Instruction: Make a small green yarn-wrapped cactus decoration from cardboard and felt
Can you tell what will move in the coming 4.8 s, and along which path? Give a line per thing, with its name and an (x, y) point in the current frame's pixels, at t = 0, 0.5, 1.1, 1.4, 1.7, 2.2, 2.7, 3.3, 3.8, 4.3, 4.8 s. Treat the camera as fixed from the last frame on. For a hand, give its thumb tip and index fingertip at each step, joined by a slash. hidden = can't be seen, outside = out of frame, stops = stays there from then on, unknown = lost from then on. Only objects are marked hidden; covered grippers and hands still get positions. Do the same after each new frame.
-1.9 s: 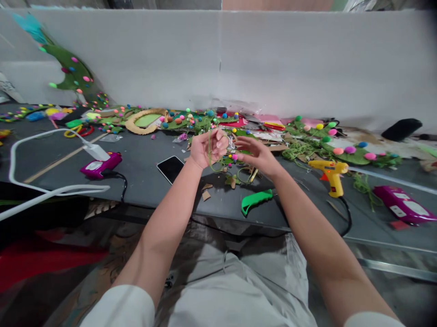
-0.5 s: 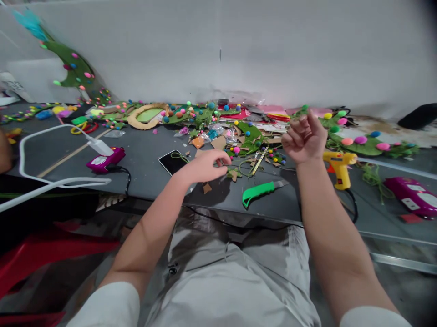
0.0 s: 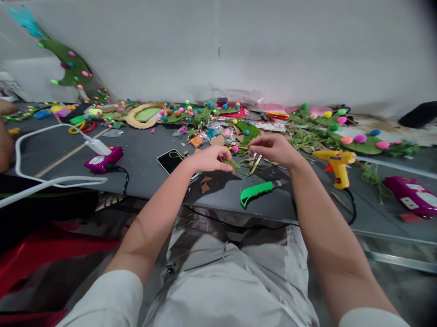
small yarn-wrapped cardboard cactus: (233, 165) (233, 146) (231, 145) (229, 141) (229, 139) (229, 141) (228, 142) (234, 153) (229, 149) (225, 142) (227, 144)
green yarn strand: (178, 155) (204, 168) (206, 167) (211, 165) (213, 164) (214, 164) (215, 163) (239, 161) (228, 161) stops
left hand: (232, 168)/(230, 160) (236, 152)/(235, 150) (235, 152)/(233, 146) (233, 146)/(229, 141) (231, 143)/(227, 137) (230, 147)/(227, 136) (230, 148)/(228, 137) (234, 159)/(236, 152) (232, 154)/(235, 148) (226, 147)/(231, 142) (228, 148)/(234, 144)
right hand: (251, 148)/(248, 146) (238, 151)/(240, 147) (236, 147)/(238, 143) (235, 145)/(235, 143) (234, 146)/(234, 146) (234, 148)/(234, 150) (233, 146)/(237, 147) (236, 140)/(238, 141) (235, 145)/(233, 138) (233, 148)/(231, 149) (232, 144)/(233, 146)

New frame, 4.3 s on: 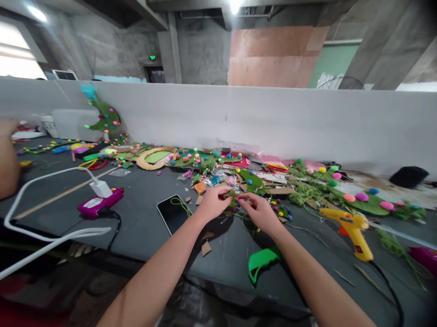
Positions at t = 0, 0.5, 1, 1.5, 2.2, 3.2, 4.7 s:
small yarn-wrapped cardboard cactus: (231, 194) (234, 196) (232, 198) (232, 196) (234, 195) (237, 209) (236, 209)
green yarn strand: (234, 213) (237, 214) (238, 217) (236, 214) (227, 214) (232, 222) (232, 221)
left hand: (232, 198)/(236, 193) (234, 200)/(240, 196) (233, 201)/(240, 195) (233, 200)/(241, 194) (237, 195)/(235, 189) (239, 219)/(235, 207) (240, 218)/(237, 209)
right hand: (239, 201)/(237, 201) (239, 197)/(239, 198) (245, 193)/(244, 195) (237, 197)/(237, 201) (242, 201)/(237, 199) (239, 208)/(243, 214) (240, 212)/(238, 213)

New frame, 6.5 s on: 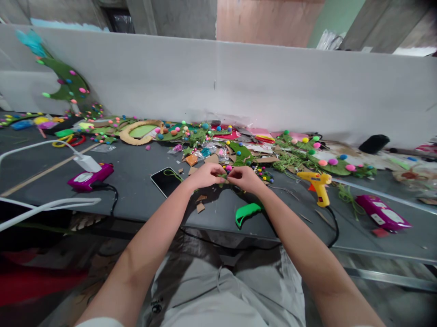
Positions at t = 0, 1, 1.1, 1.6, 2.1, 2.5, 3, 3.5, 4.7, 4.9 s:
small yarn-wrapped cardboard cactus: (225, 177) (220, 170) (222, 170) (223, 176) (223, 168) (225, 169) (227, 174) stops
left hand: (228, 183)/(227, 176) (222, 166)/(218, 160) (223, 168)/(220, 162) (226, 182)/(223, 177) (224, 169)/(220, 164) (225, 168)/(222, 162) (229, 179)/(229, 172) stops

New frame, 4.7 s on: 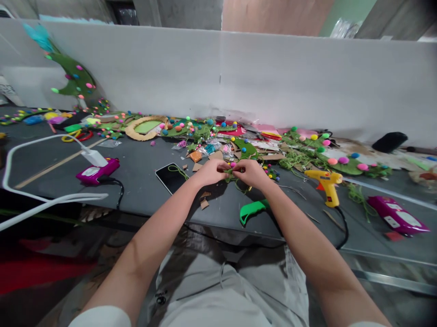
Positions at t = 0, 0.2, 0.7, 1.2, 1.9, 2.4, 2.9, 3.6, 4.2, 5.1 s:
green yarn strand: (231, 181) (231, 181) (223, 178) (226, 180) (225, 178) (217, 183) (227, 178) (226, 179) (235, 183) (238, 179)
left hand: (231, 178)/(234, 171) (231, 177)/(232, 171) (227, 163)/(226, 157) (231, 174)/(232, 167) (227, 167)/(228, 162) (230, 167)/(230, 161) (230, 172)/(232, 166) (231, 167)/(230, 159) (230, 170)/(230, 165) (227, 162)/(225, 156)
right hand: (234, 173)/(232, 174) (234, 173)/(235, 176) (233, 171)/(227, 171) (235, 171)/(230, 172) (231, 169)/(229, 170) (234, 170)/(229, 171) (232, 169)/(233, 172) (233, 174)/(232, 175) (233, 171)/(235, 173) (241, 158)/(243, 157)

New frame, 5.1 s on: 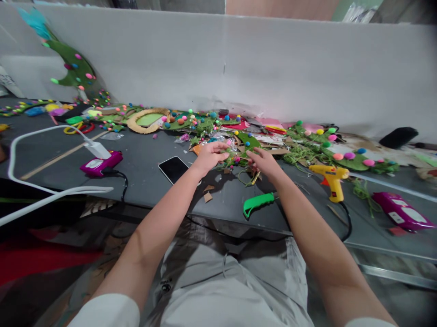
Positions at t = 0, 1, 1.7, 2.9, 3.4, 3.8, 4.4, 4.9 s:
left hand: (231, 156)/(229, 149) (229, 159)/(233, 152) (234, 158)/(234, 151) (230, 152)/(229, 146) (236, 166)/(238, 160) (230, 163)/(233, 158) (231, 155)/(231, 147) (233, 167)/(236, 162)
right hand: (245, 151)/(247, 151) (236, 160)/(233, 161) (237, 162)/(234, 166) (240, 164)/(231, 157) (239, 163)/(238, 166) (239, 163)/(239, 166) (235, 164)/(235, 171) (237, 161)/(239, 166)

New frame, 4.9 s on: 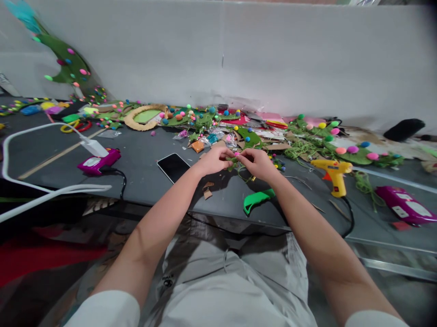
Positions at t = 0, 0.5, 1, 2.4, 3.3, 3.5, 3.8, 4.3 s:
left hand: (233, 163)/(235, 158) (230, 153)/(230, 146) (233, 165)/(233, 160) (233, 168)/(233, 161) (234, 161)/(238, 153) (233, 165)/(238, 159) (233, 166)/(236, 162) (227, 152)/(229, 147)
right hand: (236, 157)/(239, 162) (235, 161)/(232, 165) (237, 162)/(240, 166) (237, 164)/(239, 167) (237, 163)/(236, 165) (238, 163)/(239, 164) (237, 164)/(239, 166) (234, 162)/(229, 163)

